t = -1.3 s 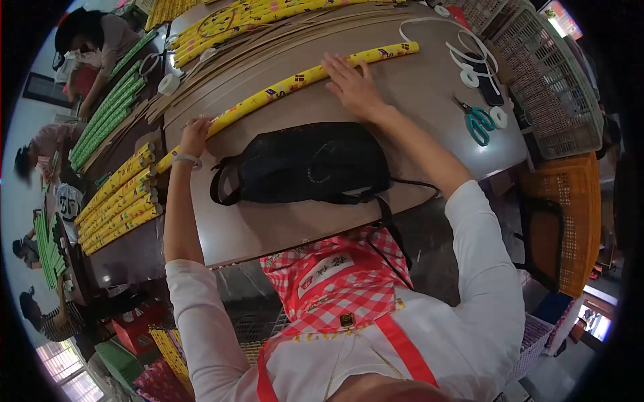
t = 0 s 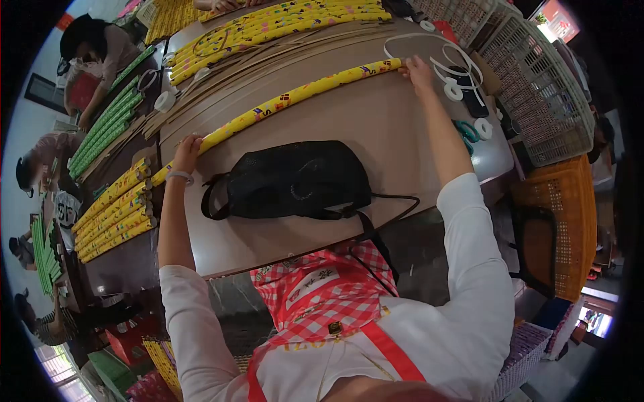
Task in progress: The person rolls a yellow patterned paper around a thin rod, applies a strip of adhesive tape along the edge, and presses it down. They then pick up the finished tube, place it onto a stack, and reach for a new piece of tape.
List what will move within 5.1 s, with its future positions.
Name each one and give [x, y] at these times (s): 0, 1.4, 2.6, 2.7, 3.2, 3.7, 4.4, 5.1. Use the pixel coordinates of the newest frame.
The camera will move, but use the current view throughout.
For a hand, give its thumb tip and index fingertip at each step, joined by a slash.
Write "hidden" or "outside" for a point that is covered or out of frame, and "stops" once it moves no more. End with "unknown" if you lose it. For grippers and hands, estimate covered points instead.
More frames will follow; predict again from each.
yellow patterned paper tube: [277, 104] [258, 114] [261, 165] [260, 169] [244, 184] [266, 152] [242, 196] [238, 205]
left hand: [198, 138]/[200, 137] [200, 137]/[201, 137] [196, 174]/[212, 163] [192, 179]/[206, 170] [182, 201]/[201, 194] [143, 238]/[160, 205] [143, 238]/[157, 215] [140, 256]/[150, 220]
right hand: [397, 61]/[414, 58] [319, 98]/[296, 92] [384, 164]/[384, 146] [385, 170]/[386, 155] [394, 168]/[400, 159] [403, 162]/[409, 147] [399, 160]/[403, 153] [402, 167]/[410, 156]

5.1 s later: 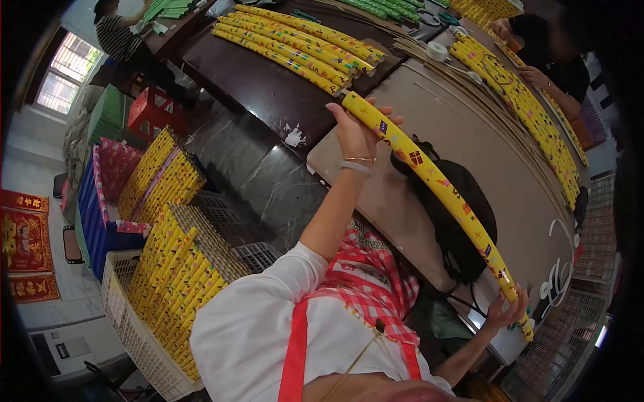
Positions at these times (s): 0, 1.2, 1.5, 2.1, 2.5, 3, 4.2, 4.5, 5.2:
yellow patterned paper tube: [450, 196] [452, 181] [418, 144] [379, 62] [308, 28] [307, 26] [320, 30] stops
thin brown band loop: hidden hidden hidden hidden hidden [220, 6] outside [493, 54] [543, 116]
left hand: [329, 103]/[371, 100] [372, 95]/[380, 87] [306, 55]/[320, 52] [299, 65]/[293, 65] [232, 35]/[237, 37] [222, 4]/[233, 13] [381, 6]/[385, 7] [471, 52]/[475, 53] [529, 116]/[526, 117]
right hand: [504, 294]/[517, 295] [511, 280]/[526, 276] [508, 266]/[523, 250] [473, 160]/[484, 153] [368, 74]/[377, 65] [367, 64]/[369, 50] [504, 165]/[508, 158] [515, 189]/[519, 180] [516, 191]/[521, 181]

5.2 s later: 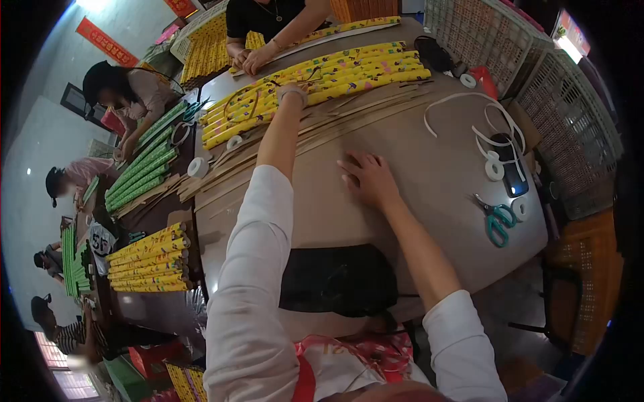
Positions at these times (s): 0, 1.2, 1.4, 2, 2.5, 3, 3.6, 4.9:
left hand: [300, 90]/[301, 93] [241, 299]/[243, 293] [291, 335]/[277, 323] [292, 329]/[278, 317] [278, 313]/[259, 301] [247, 344]/[236, 342] [219, 324]/[214, 321] [224, 322]/[218, 318]
right hand: [348, 178]/[343, 164] [346, 180]/[341, 166] [345, 180]/[340, 167] [374, 227]/[371, 194] [365, 291]/[334, 263] [229, 275]/[228, 259] [167, 247]/[165, 236] [457, 250]/[458, 238]

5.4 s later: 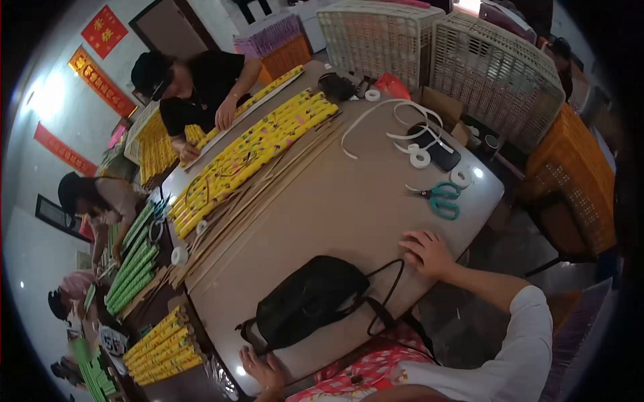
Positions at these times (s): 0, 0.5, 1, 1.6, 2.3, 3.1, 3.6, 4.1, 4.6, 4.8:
left hand: [269, 355]/[249, 348] [268, 356]/[257, 347] [265, 361]/[228, 341] [317, 330]/[284, 298] [324, 354]/[293, 344] [310, 357]/[292, 356] outside outside outside outside
right hand: [413, 254]/[406, 243] [411, 257]/[403, 245] [412, 256]/[406, 243] [413, 253]/[406, 241] [410, 251]/[402, 240] [408, 253]/[400, 243] [402, 232]/[397, 241] [405, 223]/[401, 232] [327, 232]/[326, 202] [242, 387]/[226, 382]

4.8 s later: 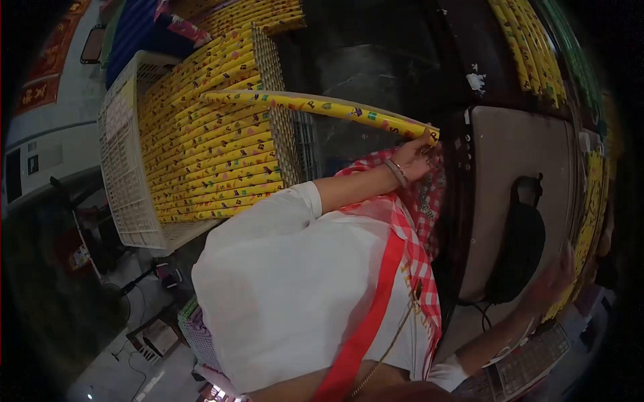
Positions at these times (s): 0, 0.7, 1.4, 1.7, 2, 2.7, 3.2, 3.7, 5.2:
yellow patterned paper tube: [322, 106] [355, 114] [560, 272] [547, 279] [539, 254] [532, 246] [533, 244] [531, 256] [531, 248]
small white tape roll: [493, 349] [493, 349] [493, 349] [493, 349] [493, 349] [493, 349] [493, 349] [493, 349] [507, 363]
left hand: [422, 131]/[427, 126] [409, 221]/[426, 212] [557, 259]/[569, 271] [562, 214]/[573, 225] [550, 188]/[556, 190] [541, 199]/[547, 201] [539, 202]/[547, 204] [540, 193]/[546, 199] [540, 207]/[553, 213]
right hand: [556, 258]/[568, 245] [366, 130]/[366, 122] [523, 322]/[534, 328] [514, 317]/[521, 323] [515, 299]/[522, 301] [508, 302]/[516, 303] [508, 304]/[517, 303] [506, 306]/[516, 307] [507, 361]/[505, 359]

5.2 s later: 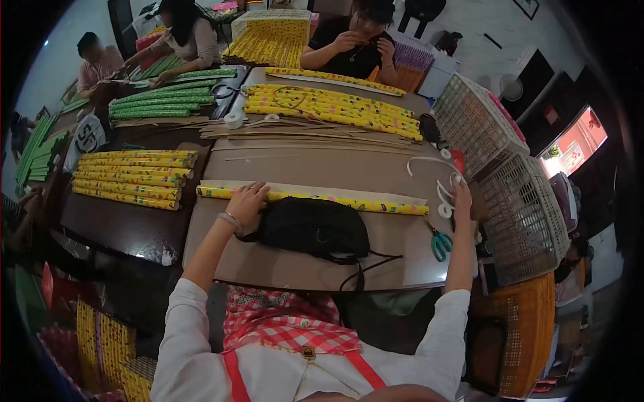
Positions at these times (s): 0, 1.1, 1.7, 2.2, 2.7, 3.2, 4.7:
small white tape roll: [458, 180] [320, 244] [325, 241] [306, 247] [275, 266] [289, 255] [462, 194]
strip of white tape: hidden hidden [306, 255] [275, 258] [258, 276] [275, 268] [228, 243]
left hand: [262, 206]/[267, 188] [301, 236]/[313, 232] [290, 262]/[290, 257] [254, 266]/[253, 262] [241, 281]/[239, 278] [257, 284]/[255, 281] [258, 257]/[242, 242]
right hand: [454, 182]/[454, 184] [325, 257]/[319, 254] [324, 257]/[329, 249] [310, 258]/[312, 251] [283, 269]/[279, 262] [289, 260]/[288, 260] [454, 203]/[459, 187]

